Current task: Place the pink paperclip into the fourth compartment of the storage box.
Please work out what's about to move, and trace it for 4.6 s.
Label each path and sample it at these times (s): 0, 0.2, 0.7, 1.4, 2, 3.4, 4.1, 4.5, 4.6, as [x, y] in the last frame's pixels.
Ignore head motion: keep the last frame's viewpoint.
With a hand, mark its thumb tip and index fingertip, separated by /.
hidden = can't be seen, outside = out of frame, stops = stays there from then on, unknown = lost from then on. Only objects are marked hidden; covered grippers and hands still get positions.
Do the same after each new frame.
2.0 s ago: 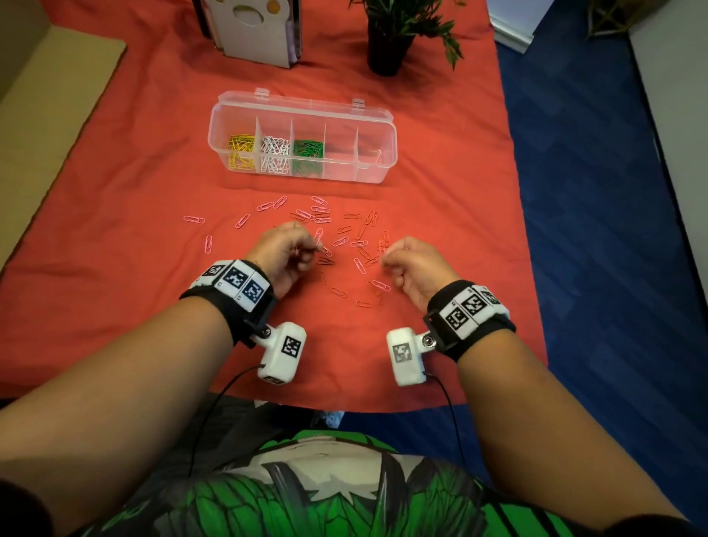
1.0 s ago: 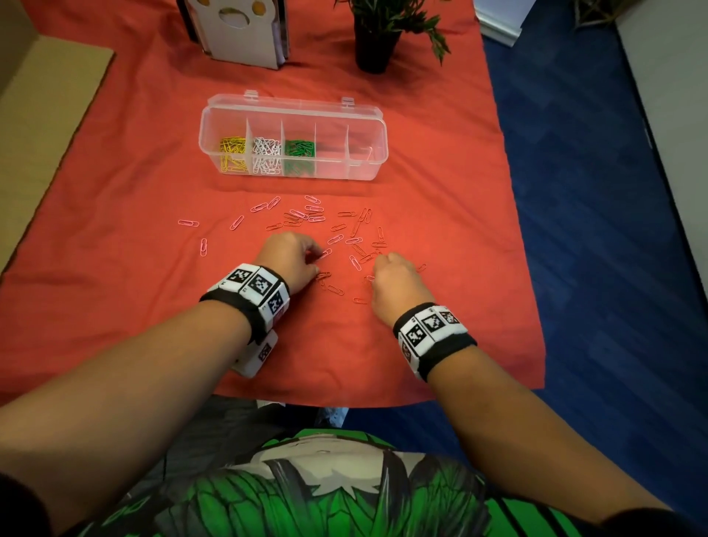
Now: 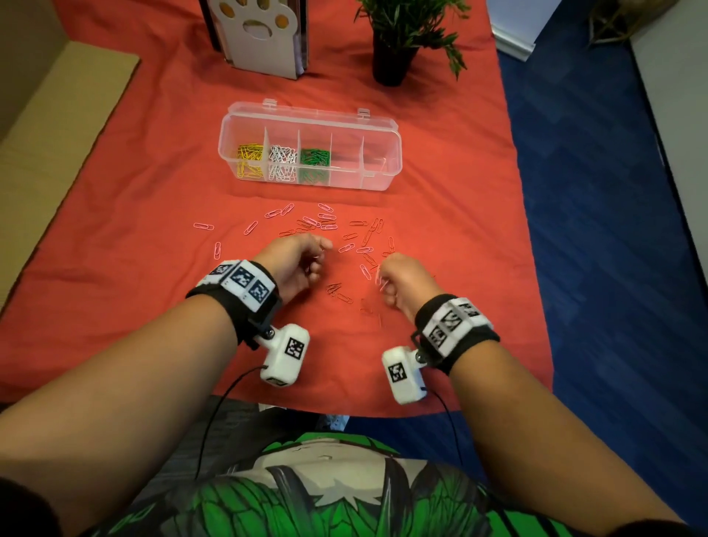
bunch of pink paperclips: [314, 259] [312, 254] hidden hidden hidden [258, 208] [289, 183] [346, 155] [346, 155]
bunch of pink paperclips: [379, 277] [394, 233] [381, 240] [366, 248] hidden [320, 202] [356, 200] [407, 204] [407, 195]
left hand: [318, 257]/[329, 247] [318, 235]/[323, 235] [348, 248]/[347, 240] [297, 206]/[303, 222] [312, 218]/[306, 221] [261, 190]/[263, 191] [297, 164]/[304, 164] [344, 111]/[348, 114] [333, 121]/[339, 114]
right hand: [380, 269]/[376, 273] [406, 249]/[403, 248] [369, 261]/[375, 257] [369, 237]/[368, 239] [364, 242]/[364, 237] [323, 193]/[321, 199] [346, 193]/[346, 195] [402, 188]/[393, 183] [400, 178]/[391, 174]

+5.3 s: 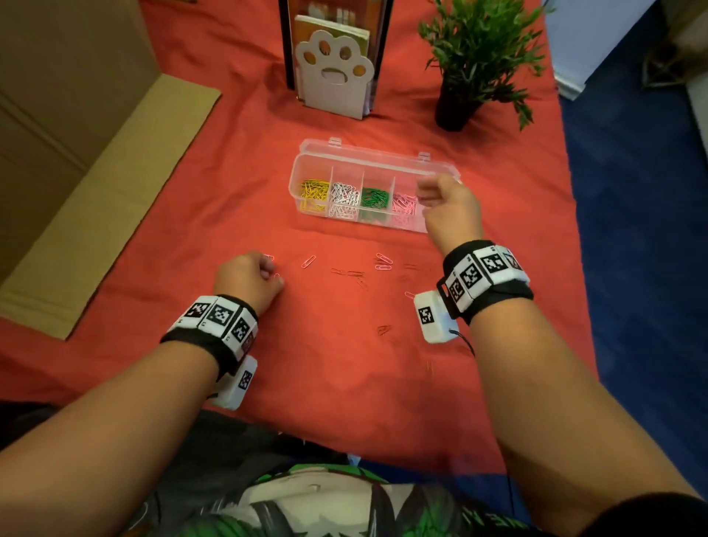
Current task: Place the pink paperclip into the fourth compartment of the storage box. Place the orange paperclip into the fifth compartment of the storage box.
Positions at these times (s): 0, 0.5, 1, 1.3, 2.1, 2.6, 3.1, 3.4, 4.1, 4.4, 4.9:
few pink paperclips: [271, 266] [287, 275] [265, 258] [267, 259] [292, 252] [308, 248] hidden hidden hidden hidden hidden
few pink paperclips: [383, 261] [383, 261] [383, 261] [383, 261] [381, 266] [414, 270] [429, 258] [438, 251] [462, 233] [403, 205] hidden
left hand: [279, 277]/[274, 270] [286, 277]/[291, 277] [256, 259]/[264, 256] [271, 262]/[267, 254] [315, 252]/[315, 258] [318, 252]/[321, 256] [344, 263]/[342, 269] [340, 260]/[350, 258] [387, 201]/[395, 192] [333, 258]/[340, 252] [370, 315]/[374, 305]
right hand: [437, 217]/[415, 188] [420, 301]/[416, 288] [418, 299]/[412, 284] [411, 297]/[407, 284] [386, 270]/[386, 256] [412, 262]/[406, 257] [389, 278]/[383, 263] [390, 271]/[391, 267] [467, 232]/[463, 234] [422, 196]/[415, 181] [444, 289]/[430, 289]

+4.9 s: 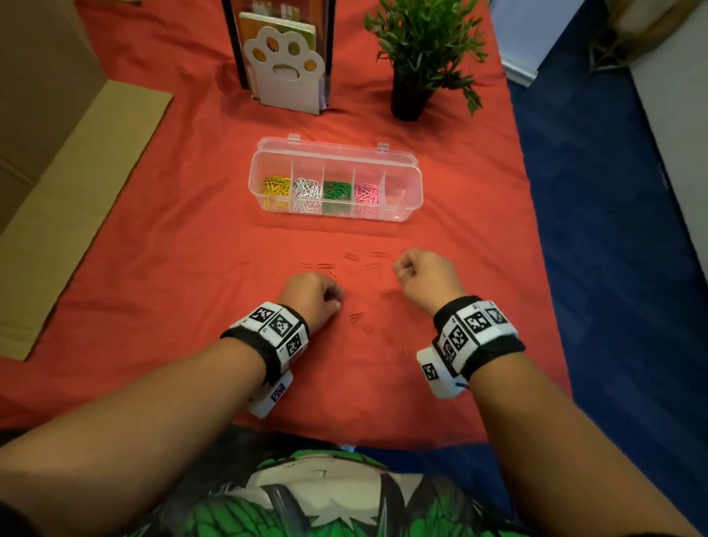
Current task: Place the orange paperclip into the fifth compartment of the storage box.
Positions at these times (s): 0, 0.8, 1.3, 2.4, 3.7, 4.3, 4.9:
bunch of orange paperclips: [356, 319] [362, 323] [365, 326] hidden [328, 297] [317, 266] [305, 276]
left hand: [338, 302]/[342, 292] [354, 324]/[359, 320] [359, 327]/[357, 318] [354, 313]/[368, 316] [328, 285]/[342, 283] [312, 268]/[316, 258] [302, 256]/[312, 260]
right hand: [406, 269]/[394, 271] [390, 335]/[394, 320] [416, 329]/[404, 332] [455, 308]/[470, 311] [431, 291]/[423, 287] [396, 286]/[417, 273] [388, 290]/[411, 282]

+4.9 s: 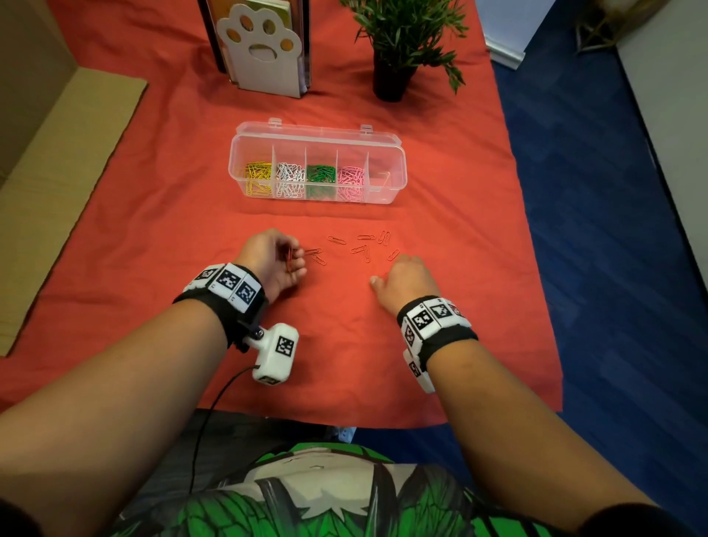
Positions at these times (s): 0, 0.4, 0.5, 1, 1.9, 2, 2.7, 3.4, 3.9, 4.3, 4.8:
bunch of orange paperclips: [291, 260] hidden hidden hidden hidden hidden [359, 265] [347, 273] [355, 273] [361, 273] [369, 273]
bunch of orange paperclips: hidden hidden hidden hidden [395, 239] [392, 242] [372, 265] [407, 286] [397, 293] [390, 299] [389, 290]
left hand: [288, 241]/[297, 244] [318, 252]/[321, 240] [318, 259]/[321, 248] [308, 242]/[317, 245] [335, 243]/[330, 243] [330, 236]/[328, 243] [352, 258]/[348, 255] [343, 259]/[344, 264] [356, 268]/[348, 270] [353, 275]/[349, 282] [368, 262]/[369, 272]
right hand: [376, 273]/[400, 264] [386, 273]/[384, 268] [390, 269]/[382, 267] [405, 239]/[413, 250] [400, 236]/[395, 226] [399, 233]/[394, 229] [378, 262]/[372, 263] [414, 272]/[424, 285] [406, 286]/[410, 281] [399, 285]/[405, 288] [399, 288]/[393, 287]

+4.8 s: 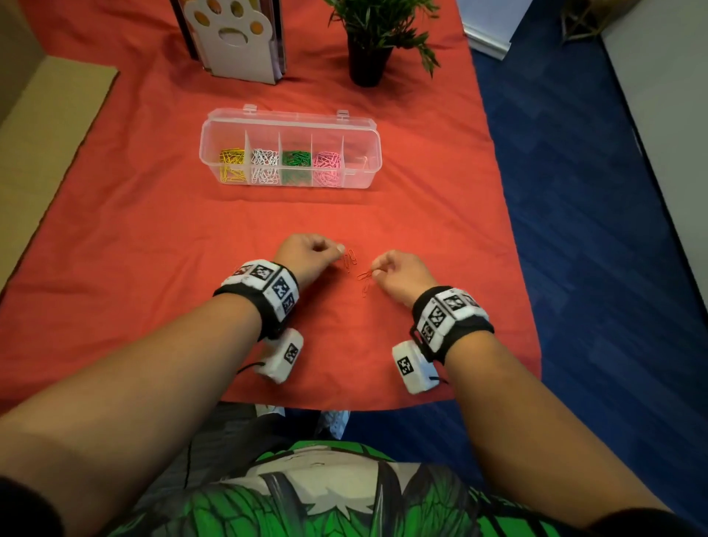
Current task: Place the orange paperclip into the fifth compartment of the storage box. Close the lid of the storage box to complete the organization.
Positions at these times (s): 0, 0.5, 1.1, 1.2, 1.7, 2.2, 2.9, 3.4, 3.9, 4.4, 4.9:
clear plastic storage box: [290, 152] [290, 152] [290, 152] [290, 152] [290, 152] [290, 152] [290, 152] [292, 149] [285, 167] [291, 171] [286, 177]
bunch of orange paperclips: [344, 256] [331, 255] [316, 253] [313, 254] [324, 226] [337, 195] [355, 155] hidden hidden hidden hidden
bunch of orange paperclips: [366, 273] [377, 270] [391, 266] [391, 263] [395, 247] [400, 230] hidden hidden [350, 179] [350, 179] hidden
left hand: [342, 245]/[343, 254] [345, 264]/[340, 260] [324, 238]/[326, 226] [320, 242]/[334, 224] [329, 271]/[320, 269] [340, 183]/[357, 181] [327, 142]/[340, 126] [204, 148]/[189, 131] [203, 158]/[194, 154] [207, 164]/[202, 163] [211, 172]/[202, 161]
right hand: [375, 271]/[369, 269] [364, 285]/[367, 272] [386, 254]/[383, 249] [373, 259]/[374, 258] [367, 274]/[368, 269] [397, 214]/[393, 215] [409, 206]/[401, 191] [361, 159]/[345, 148] [377, 154]/[373, 135] [368, 159]/[364, 128] [341, 199]/[344, 164]

